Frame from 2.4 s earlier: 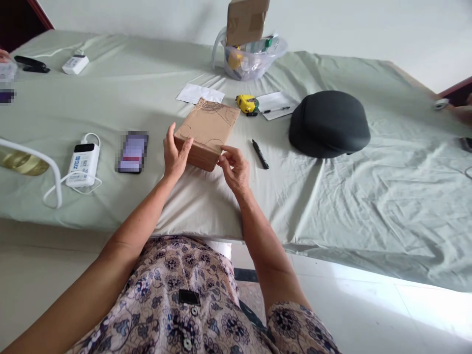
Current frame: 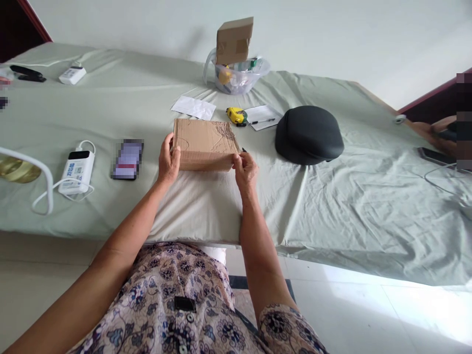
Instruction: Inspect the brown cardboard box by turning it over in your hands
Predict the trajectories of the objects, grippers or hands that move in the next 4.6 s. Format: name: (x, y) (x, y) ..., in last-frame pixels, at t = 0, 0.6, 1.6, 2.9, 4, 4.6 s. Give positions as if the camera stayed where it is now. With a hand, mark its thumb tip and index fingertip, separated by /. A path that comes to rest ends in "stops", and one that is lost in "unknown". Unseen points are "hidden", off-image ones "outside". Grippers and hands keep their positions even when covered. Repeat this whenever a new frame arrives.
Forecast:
left hand: (177, 147)/(174, 134) (180, 145)/(176, 138) (199, 163)/(168, 138) (173, 151)/(172, 146) (177, 157)/(174, 156) (193, 164)/(173, 145)
right hand: (235, 154)/(233, 158) (220, 165)/(229, 156) (208, 162)/(240, 145) (237, 155)/(235, 158) (223, 165)/(231, 167) (214, 164)/(230, 158)

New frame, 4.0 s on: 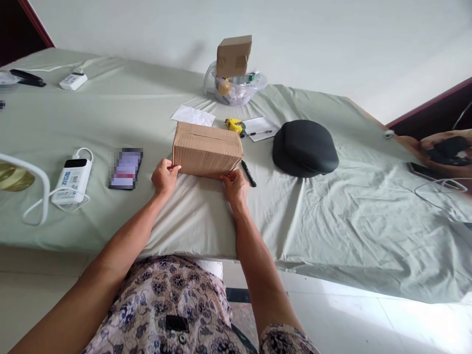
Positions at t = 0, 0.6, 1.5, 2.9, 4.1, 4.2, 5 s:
left hand: (176, 167)/(173, 166) (191, 174)/(172, 155) (192, 169)/(168, 153) (189, 173)/(169, 157) (183, 165)/(173, 159) (183, 164)/(171, 161) (194, 166)/(172, 152)
right hand: (221, 176)/(229, 178) (213, 175)/(228, 169) (212, 173)/(227, 164) (216, 173)/(227, 165) (240, 169)/(239, 168) (231, 169)/(234, 169) (231, 168)/(231, 169)

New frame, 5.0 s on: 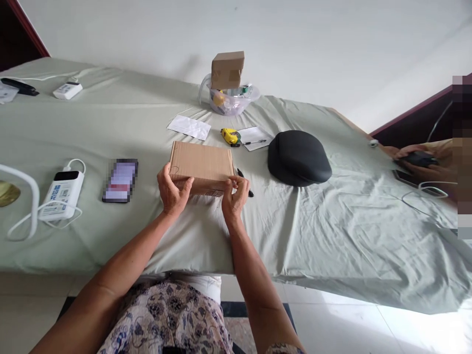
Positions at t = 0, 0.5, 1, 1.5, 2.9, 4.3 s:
brown cardboard box with pen markings: (201, 168) (197, 165) (199, 163) (202, 164) (205, 158) (207, 159)
left hand: (192, 178)/(169, 163) (181, 173)/(173, 158) (203, 193)/(194, 170) (202, 190)/(194, 169) (195, 189)/(182, 175) (203, 187)/(190, 174)
right hand: (229, 180)/(229, 180) (209, 190)/(207, 189) (205, 190)/(203, 186) (229, 179)/(229, 177) (203, 186)/(219, 186) (203, 187)/(216, 181)

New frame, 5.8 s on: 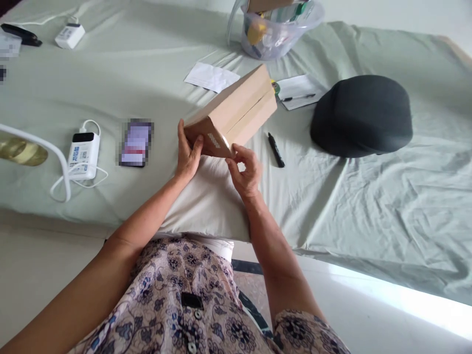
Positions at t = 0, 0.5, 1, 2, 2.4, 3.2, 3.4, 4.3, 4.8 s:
brown cardboard box with pen markings: (231, 113) (237, 118) (239, 119) (243, 134) (237, 126) (225, 128) (226, 131) (227, 120) (229, 122)
right hand: (226, 160)/(229, 147) (218, 164)/(221, 154) (221, 161)/(225, 150) (295, 143)/(279, 146) (240, 151)/(281, 129) (264, 144)/(258, 141) (269, 145)/(257, 146) stops

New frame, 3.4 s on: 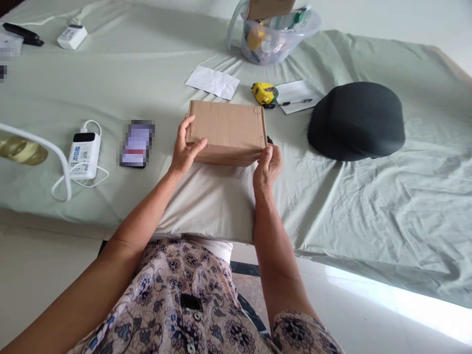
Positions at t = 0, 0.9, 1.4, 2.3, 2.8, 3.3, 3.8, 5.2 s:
brown cardboard box with pen markings: (226, 133) (228, 123) (229, 124) (233, 134) (234, 133) (232, 128) (231, 127) (234, 118)
left hand: (206, 143)/(195, 118) (205, 147)/(191, 110) (206, 145)/(185, 112) (196, 138)/(192, 140) (207, 152)/(198, 127) (212, 151)/(192, 133) (220, 152)/(197, 129) (220, 163)/(220, 146)
right hand: (268, 148)/(257, 148) (267, 147)/(256, 149) (270, 146)/(257, 150) (277, 145)/(261, 151) (266, 150)/(275, 136) (244, 155)/(269, 148) (239, 155)/(268, 141) (249, 153)/(248, 137)

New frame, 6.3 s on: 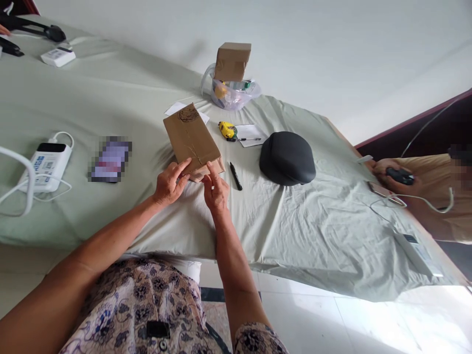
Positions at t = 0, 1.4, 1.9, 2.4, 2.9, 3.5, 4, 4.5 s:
brown cardboard box with pen markings: (192, 142) (198, 146) (191, 146) (190, 147) (190, 147) (197, 150) (201, 152) (200, 156)
left hand: (188, 175)/(189, 160) (173, 161)/(171, 155) (166, 156)/(167, 156) (176, 159)/(160, 146) (192, 180)/(162, 142) (196, 186)/(172, 146) (189, 189)/(177, 146) (180, 179)/(171, 140)
right hand: (205, 177)/(205, 162) (221, 169)/(219, 171) (200, 176)/(206, 168) (184, 185)/(181, 185) (180, 190)/(178, 190) (204, 182)/(207, 181) (219, 169)/(220, 176) (243, 167)/(238, 179)

